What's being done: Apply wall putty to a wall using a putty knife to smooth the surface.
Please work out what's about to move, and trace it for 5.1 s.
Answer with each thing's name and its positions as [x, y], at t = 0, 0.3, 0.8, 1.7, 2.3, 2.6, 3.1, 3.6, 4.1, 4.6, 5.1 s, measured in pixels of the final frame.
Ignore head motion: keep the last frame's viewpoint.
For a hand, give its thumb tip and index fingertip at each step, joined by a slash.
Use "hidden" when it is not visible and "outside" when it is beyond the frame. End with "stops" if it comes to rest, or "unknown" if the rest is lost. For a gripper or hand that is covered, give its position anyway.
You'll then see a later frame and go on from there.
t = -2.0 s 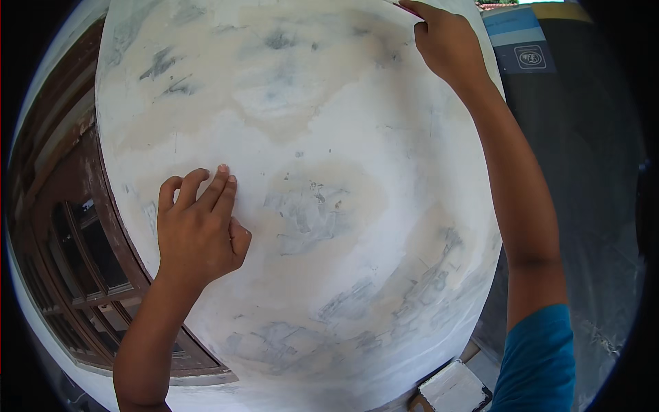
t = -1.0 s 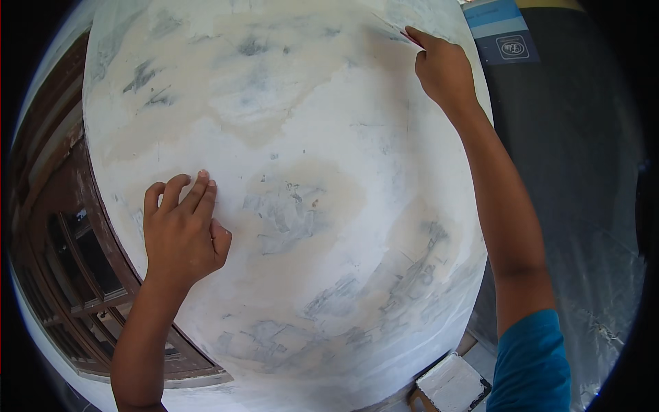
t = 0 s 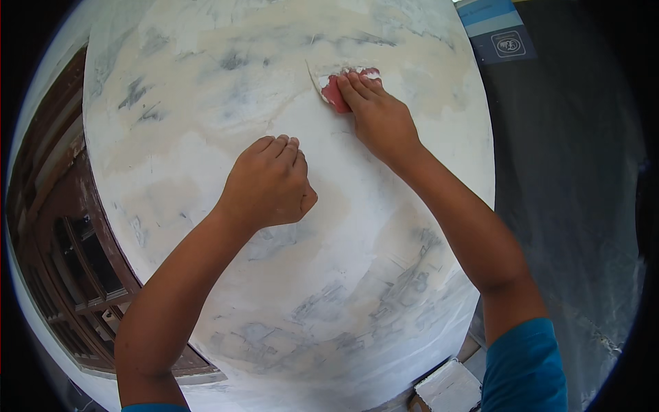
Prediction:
red putty scraper: [341, 84] [354, 59] [357, 58] [340, 62] [370, 96] [399, 36] [380, 27] [352, 93] [395, 97] [386, 54] [391, 41]
right hand: [361, 104]/[347, 78] [390, 75]/[370, 59] [393, 79]/[372, 59] [366, 80]/[351, 67] [385, 114]/[372, 89] [425, 60]/[410, 43] [408, 44]/[389, 26] [387, 96]/[364, 87] [423, 107]/[402, 92] [419, 70]/[396, 52] [426, 50]/[405, 38]

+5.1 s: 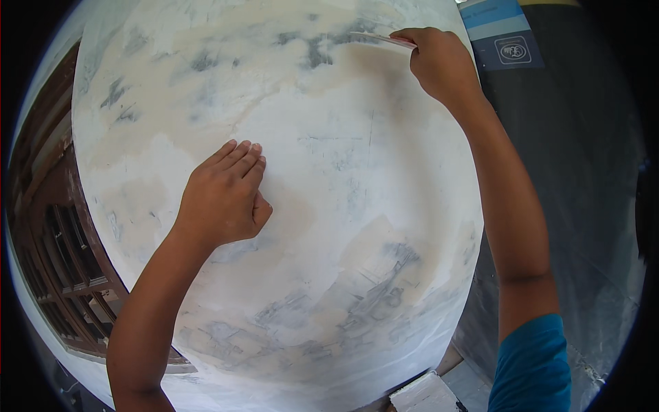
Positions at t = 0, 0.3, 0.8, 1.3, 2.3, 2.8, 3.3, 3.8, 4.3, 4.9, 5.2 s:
red putty scraper: [385, 39] [363, 93] [362, 88] [389, 28] [361, 57] [355, 78] [380, 62] [381, 43] [352, 71] [351, 81] [381, 29]
right hand: [423, 51]/[401, 37] [387, 100]/[364, 81] [386, 97]/[366, 77] [404, 37]/[407, 32] [378, 69]/[377, 61] [371, 82]/[367, 77] [395, 68]/[394, 59] [396, 50]/[394, 45] [372, 83]/[372, 81] [369, 91]/[359, 72] [392, 43]/[387, 39]

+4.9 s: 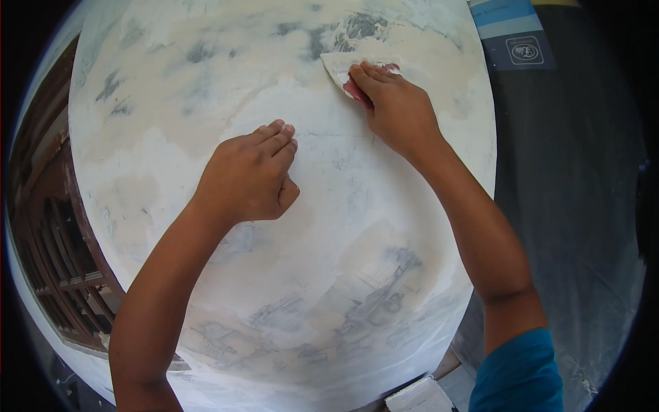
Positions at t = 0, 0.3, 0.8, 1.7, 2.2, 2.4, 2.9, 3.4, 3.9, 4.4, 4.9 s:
red putty scraper: [355, 75] [387, 22] [365, 29] [384, 148] [410, 384] outside outside outside outside outside outside
left hand: [271, 173]/[290, 145] [274, 170]/[294, 142] [272, 170]/[292, 141] [271, 176]/[286, 145] outside/[342, 405] outside outside outside stops
right hand: [374, 86]/[363, 66] [399, 36]/[394, 32] [396, 41]/[385, 37] [412, 149]/[395, 142] [420, 388]/[417, 379] outside outside outside stops

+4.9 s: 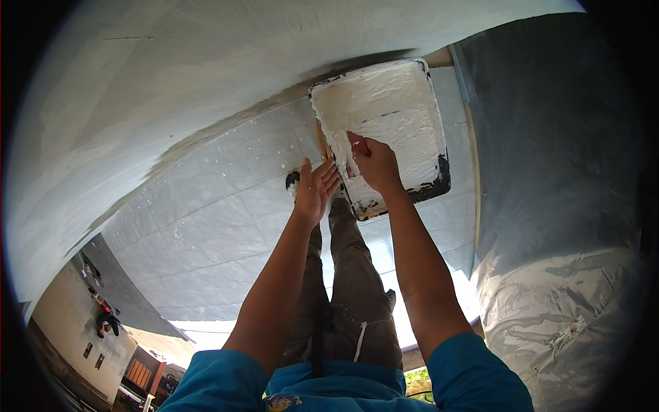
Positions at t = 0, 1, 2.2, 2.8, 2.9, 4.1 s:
red putty scraper: [352, 153] [372, 153] hidden hidden hidden hidden
right hand: [357, 150]/[359, 145] [377, 155]/[379, 149] unknown

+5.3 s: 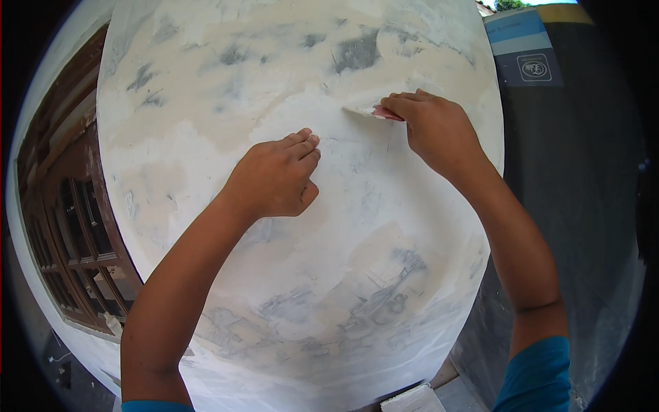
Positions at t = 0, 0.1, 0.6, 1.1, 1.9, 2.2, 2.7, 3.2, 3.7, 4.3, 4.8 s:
red putty scraper: [377, 110] [398, 52] [406, 84] [395, 130] [396, 42] [393, 67] [382, 120] [354, 60] [380, 39] [360, 81] [363, 83]
right hand: [410, 105]/[393, 95] [429, 68]/[413, 56] [440, 107]/[421, 82] [430, 139]/[414, 115] [422, 67]/[408, 53] [423, 86]/[406, 66] [416, 124]/[393, 103] [382, 80]/[366, 62] [410, 67]/[394, 41] [389, 102]/[369, 76] [390, 107]/[375, 83]

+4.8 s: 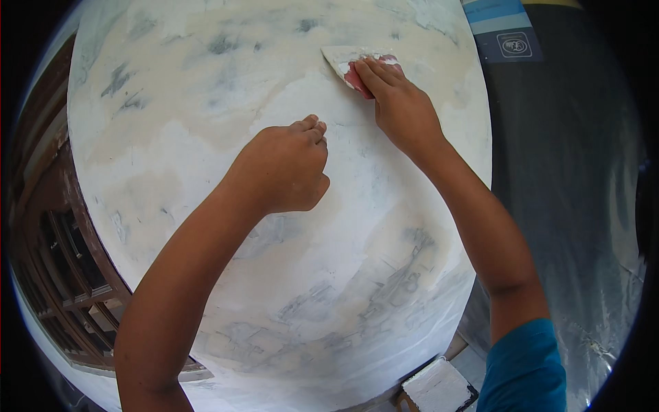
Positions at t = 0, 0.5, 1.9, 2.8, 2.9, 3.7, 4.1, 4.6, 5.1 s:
red putty scraper: [355, 68] [355, 92] [425, 44] [389, 25] [402, 59] [427, 49] [408, 88] [426, 78] [416, 2]
right hand: [385, 89]/[367, 67] [385, 107]/[366, 83] [445, 62]/[429, 41] [422, 35]/[396, 18] [432, 67]/[408, 50] [455, 66]/[436, 44] [438, 89]/[416, 71] [444, 93]/[428, 70] [441, 19]/[422, 5]

